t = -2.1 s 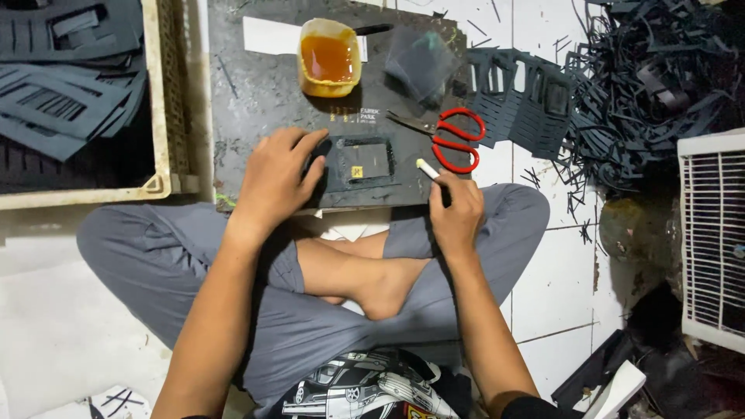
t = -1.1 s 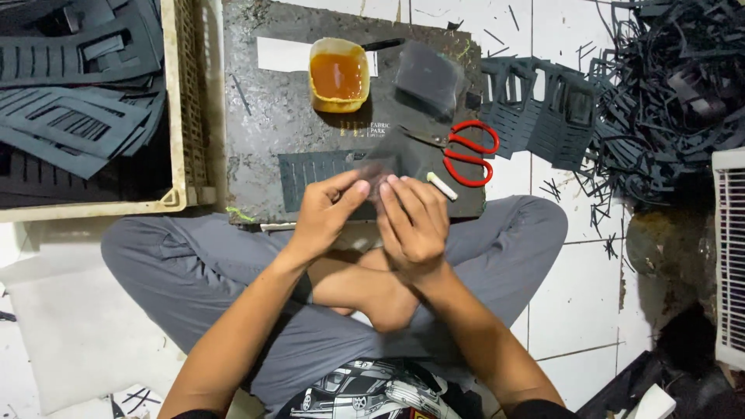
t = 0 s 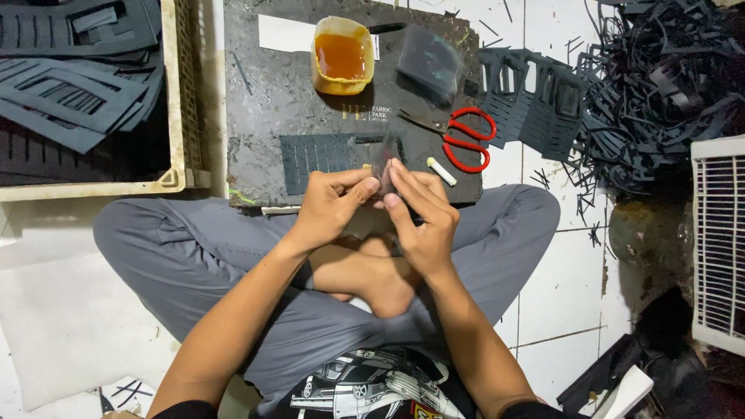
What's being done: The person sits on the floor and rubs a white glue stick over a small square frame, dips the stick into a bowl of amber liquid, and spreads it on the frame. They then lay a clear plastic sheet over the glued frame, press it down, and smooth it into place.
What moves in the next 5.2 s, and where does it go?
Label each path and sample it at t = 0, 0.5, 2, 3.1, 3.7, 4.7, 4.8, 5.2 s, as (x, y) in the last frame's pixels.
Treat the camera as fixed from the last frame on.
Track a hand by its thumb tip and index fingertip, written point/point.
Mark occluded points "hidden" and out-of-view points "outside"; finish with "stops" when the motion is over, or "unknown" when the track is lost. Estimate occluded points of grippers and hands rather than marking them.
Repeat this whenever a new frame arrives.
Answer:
clear plastic sheet: (385, 166) (385, 166) (365, 211) (380, 179) (384, 193) (477, 175) (469, 178) (450, 172)
clear plastic sheet: hidden hidden hidden hidden (380, 170) (423, 83) (436, 71) (452, 51)
left hand: (377, 183)/(387, 184) (372, 184)/(383, 182) (354, 168)/(368, 186) (356, 163)/(369, 165) (361, 161)/(368, 160) (415, 66)/(422, 56) (431, 43)/(428, 22) (444, 31)/(446, 3)
right hand: (387, 193)/(389, 169) (380, 197)/(391, 168) (401, 199)/(397, 217) (397, 180)/(414, 166) (398, 181)/(400, 187) (514, 153)/(531, 135) (507, 145)/(516, 128) (478, 142)/(478, 129)

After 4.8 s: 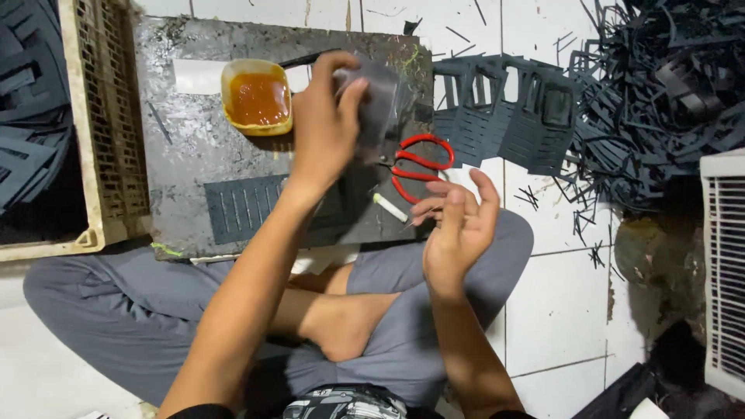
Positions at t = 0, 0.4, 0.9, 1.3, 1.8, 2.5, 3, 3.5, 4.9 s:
clear plastic sheet: (417, 229) (401, 219) (339, 249) (322, 257) (308, 263) (321, 277) (313, 274) (369, 212) (339, 200)
clear plastic sheet: (370, 114) (384, 93) (362, 103) stops
left hand: (362, 84)/(354, 61) (373, 69)/(368, 41) (326, 225)/(333, 222) (317, 247)/(329, 240) (310, 250)/(321, 246) (309, 262)/(315, 266) (306, 251)/(312, 263) (240, 227)/(248, 238) (287, 208)/(285, 180)
right hand: (457, 194)/(473, 170) (430, 186)/(435, 168) (380, 227)/(376, 215) (335, 238)/(341, 218) (316, 243)/(320, 235) (351, 254)/(347, 261) (347, 246)/(345, 252) (420, 196)/(414, 196) (370, 197)/(371, 180)

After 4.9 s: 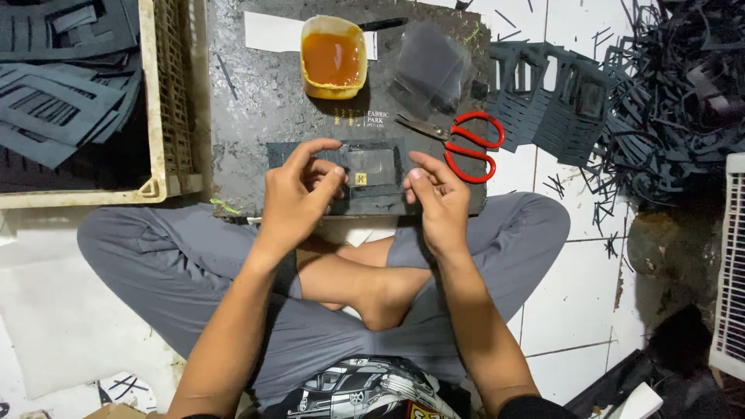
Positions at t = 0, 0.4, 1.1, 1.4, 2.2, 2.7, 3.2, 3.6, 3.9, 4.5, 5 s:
dark slotted panel with square window frame: (343, 172) (338, 177) (311, 180) stops
clear plastic sheet: (382, 172) (382, 173) (349, 177) stops
left hand: (337, 175)/(338, 146) (328, 182)/(328, 144) (304, 187)/(302, 154) (305, 187)/(301, 156) (304, 188)/(312, 164) (306, 185)/(314, 164) (305, 186)/(314, 165) (307, 188)/(313, 163) (310, 190)/(313, 162) (317, 192)/(316, 162) (304, 188)/(310, 152)
right hand: (414, 171)/(413, 155) (416, 170)/(425, 142) (378, 173)/(391, 149) (375, 170)/(387, 148) (382, 175)/(378, 158) (385, 182)/(382, 164) (380, 180)/(380, 166) (383, 184)/(381, 162) (381, 184)/(384, 158) (377, 183)/(372, 164) (374, 184)/(372, 164)

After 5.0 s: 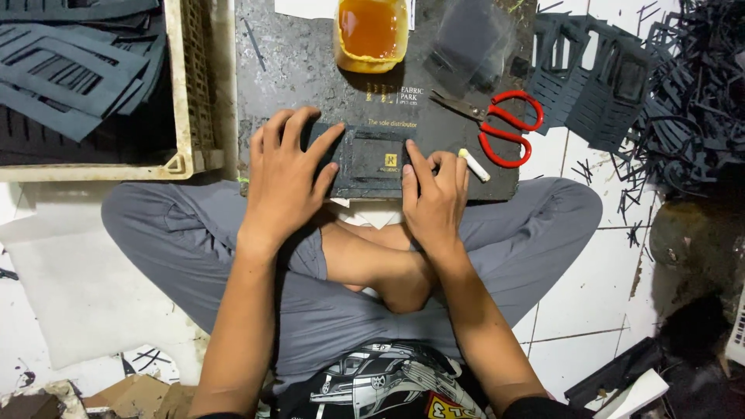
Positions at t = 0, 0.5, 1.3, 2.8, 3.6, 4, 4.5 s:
dark slotted panel with square window frame: (342, 159) (342, 159) (342, 159) (342, 159) (340, 160) (347, 152) (365, 171)
left hand: (333, 167)/(342, 128) (346, 170)/(344, 125) (345, 171)/(351, 134) (344, 175)/(349, 135) (344, 182)/(348, 134) (337, 164)/(328, 123) (358, 204)/(349, 186)
right hand: (407, 165)/(405, 143) (358, 199)/(349, 180) (368, 174)/(368, 140) (387, 192)/(402, 152) (404, 207)/(409, 175) (374, 217)/(368, 199) (377, 206)/(368, 191)

